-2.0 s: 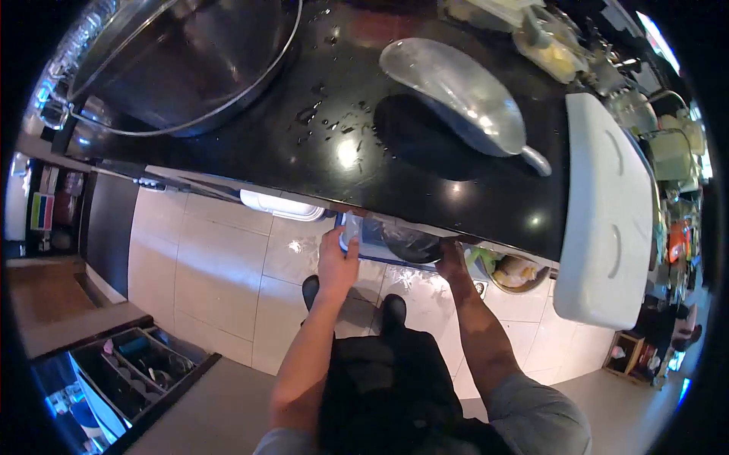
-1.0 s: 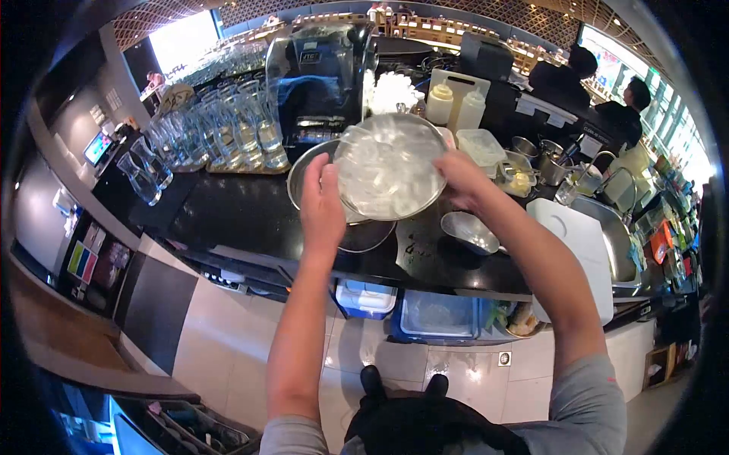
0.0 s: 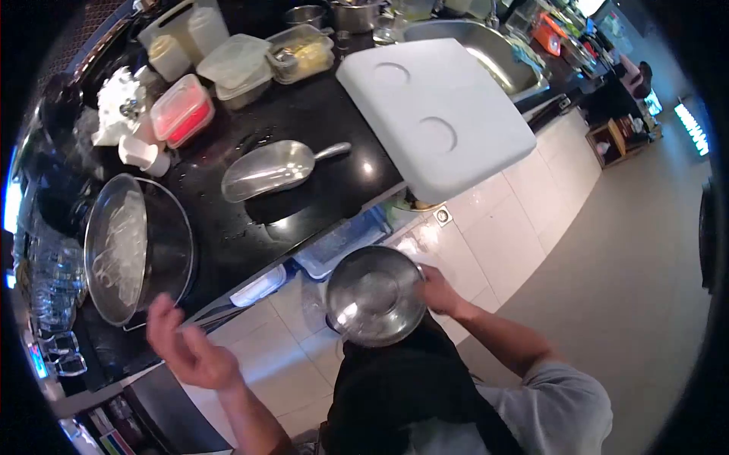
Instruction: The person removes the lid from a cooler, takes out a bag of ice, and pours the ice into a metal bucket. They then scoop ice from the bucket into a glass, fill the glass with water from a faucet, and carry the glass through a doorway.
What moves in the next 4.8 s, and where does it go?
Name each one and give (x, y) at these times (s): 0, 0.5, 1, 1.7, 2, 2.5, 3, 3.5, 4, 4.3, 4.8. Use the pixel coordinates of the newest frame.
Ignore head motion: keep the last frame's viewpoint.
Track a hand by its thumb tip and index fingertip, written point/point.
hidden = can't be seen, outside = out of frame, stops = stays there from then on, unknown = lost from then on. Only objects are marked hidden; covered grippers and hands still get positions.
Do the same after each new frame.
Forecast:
round metal bowl: (375, 296) (443, 201) hidden hidden hidden (449, 173) stops
white cooler lid: (436, 111) (436, 111) (436, 111) (445, 127) (497, 180) (466, 298) (345, 274) (337, 248) (342, 240) (342, 241) (333, 254)
left hand: (187, 326)/(174, 308) (425, 248)/(423, 236) (409, 194)/(395, 187) (445, 192)/(399, 179) (480, 287)/(435, 253) (429, 370)/(403, 339) (332, 323)/(323, 316) (317, 277)/(307, 276) (315, 258)/(300, 259) (318, 256)/(298, 260) (355, 339)/(337, 331)
right hand: (412, 285)/(402, 273) (455, 189)/(469, 175) (500, 175)/(494, 173) (524, 140)/(516, 148) (573, 230)/(558, 226) (523, 329)/(514, 336) (407, 283)/(415, 289) (379, 229)/(386, 234) (385, 232)/(391, 226) (386, 240)/(392, 226) (352, 182)/(350, 182)

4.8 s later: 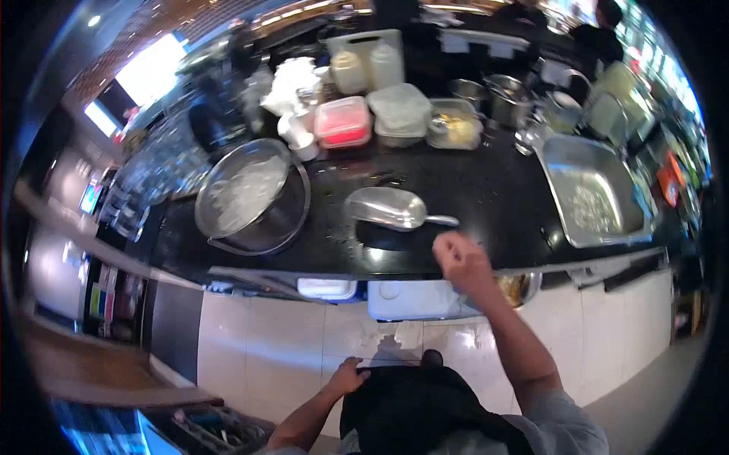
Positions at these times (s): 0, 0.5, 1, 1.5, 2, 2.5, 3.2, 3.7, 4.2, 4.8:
metal ice scoop: (390, 208) (400, 215) (400, 233) (386, 296) (436, 311) (456, 314) (448, 355) (364, 364) (327, 333) (305, 332)
left hand: (371, 374)/(361, 360) (312, 326)/(308, 316) (269, 295)/(270, 291) (325, 302)/(327, 295) (371, 323)/(373, 316) (376, 354)/(372, 351) (367, 423)/(369, 419) (329, 438)/(332, 436) (242, 340)/(236, 334) (204, 257)/(201, 254)
right hand: (441, 250)/(440, 249) (420, 224)/(435, 220) (414, 266)/(421, 270) (397, 316)/(399, 327) (452, 333)/(451, 338) (461, 338)/(456, 338) (465, 369)/(473, 376) (381, 377)/(392, 383) (343, 347)/(359, 350) (312, 355)/(325, 368)

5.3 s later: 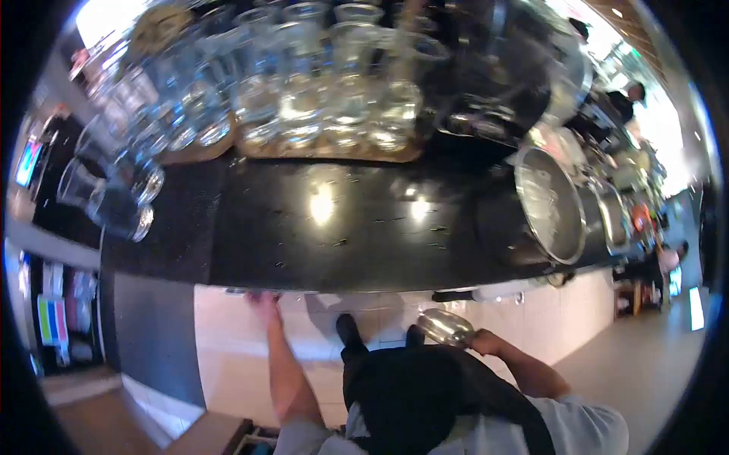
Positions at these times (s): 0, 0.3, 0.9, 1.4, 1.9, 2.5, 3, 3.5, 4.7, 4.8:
metal ice scoop: (447, 328) (463, 335) (528, 329) (607, 255) (543, 214) (542, 216) (546, 209) (560, 195) (559, 190) (546, 199)
clear drinking glass: (262, 299) (291, 358) (452, 278) (544, 205) (479, 212) (494, 206) (512, 207) (518, 190) (508, 188) (528, 195)
left hand: (266, 286)/(251, 284) (274, 347)/(286, 344) (422, 283)/(433, 238) (547, 245)/(538, 185) (485, 263)/(473, 196) (489, 240)/(480, 182) (499, 239)/(509, 189) (504, 220)/(518, 170) (518, 229)/(504, 169) (540, 241)/(521, 174)
right hand: (465, 339)/(471, 350) (477, 348)/(487, 359) (535, 347)/(530, 355) (627, 273)/(628, 277) (573, 217)/(572, 216) (570, 219)/(573, 222) (578, 216)/(577, 221) (590, 207)/(588, 214) (589, 203)/(592, 210) (576, 218)/(578, 222)

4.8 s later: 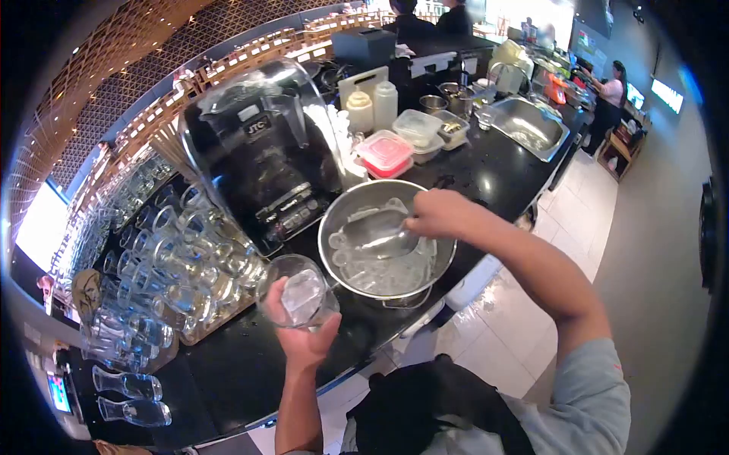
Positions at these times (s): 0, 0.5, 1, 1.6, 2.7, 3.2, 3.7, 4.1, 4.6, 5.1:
metal ice scoop: (378, 234) (388, 248) (388, 248) hidden hidden hidden hidden hidden hidden hidden
clear drinking glass: (297, 295) (483, 291) (568, 213) (539, 134) (514, 105) stops
left hand: (339, 317)/(286, 279) (515, 321)/(480, 262) (579, 239)/(563, 203) (552, 149)/(535, 131) (525, 112)/(509, 104) stops
right hand: (412, 230)/(428, 223) (535, 280)/(528, 276) (567, 264)/(562, 266) (572, 133)/(571, 138) (481, 97)/(480, 103) (483, 99)/(481, 104) (486, 100)/(485, 105) (488, 101)/(488, 107) (490, 100)/(487, 101) (495, 99)/(493, 101)

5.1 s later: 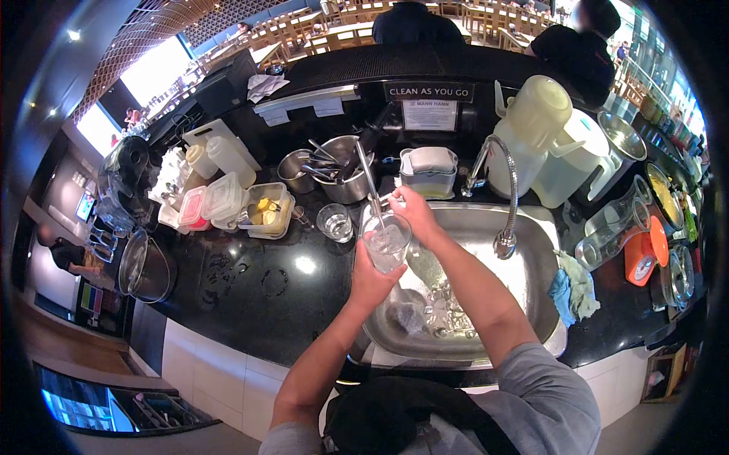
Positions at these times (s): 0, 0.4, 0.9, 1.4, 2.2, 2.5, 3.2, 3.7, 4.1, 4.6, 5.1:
clear drinking glass: (386, 242) (386, 243) (386, 241) (387, 242) (384, 249) (321, 311) (153, 412) (115, 384) (100, 366) (82, 338) (74, 329)
left hand: (405, 267)/(374, 234) (404, 268)/(372, 234) (405, 265)/(373, 234) (407, 264)/(374, 234) (403, 274)/(368, 241) (335, 340)/(304, 296) (165, 422)/(144, 407) (121, 385)/(111, 382) (105, 367)/(97, 365) (84, 338)/(81, 339) (76, 326)/(73, 331)

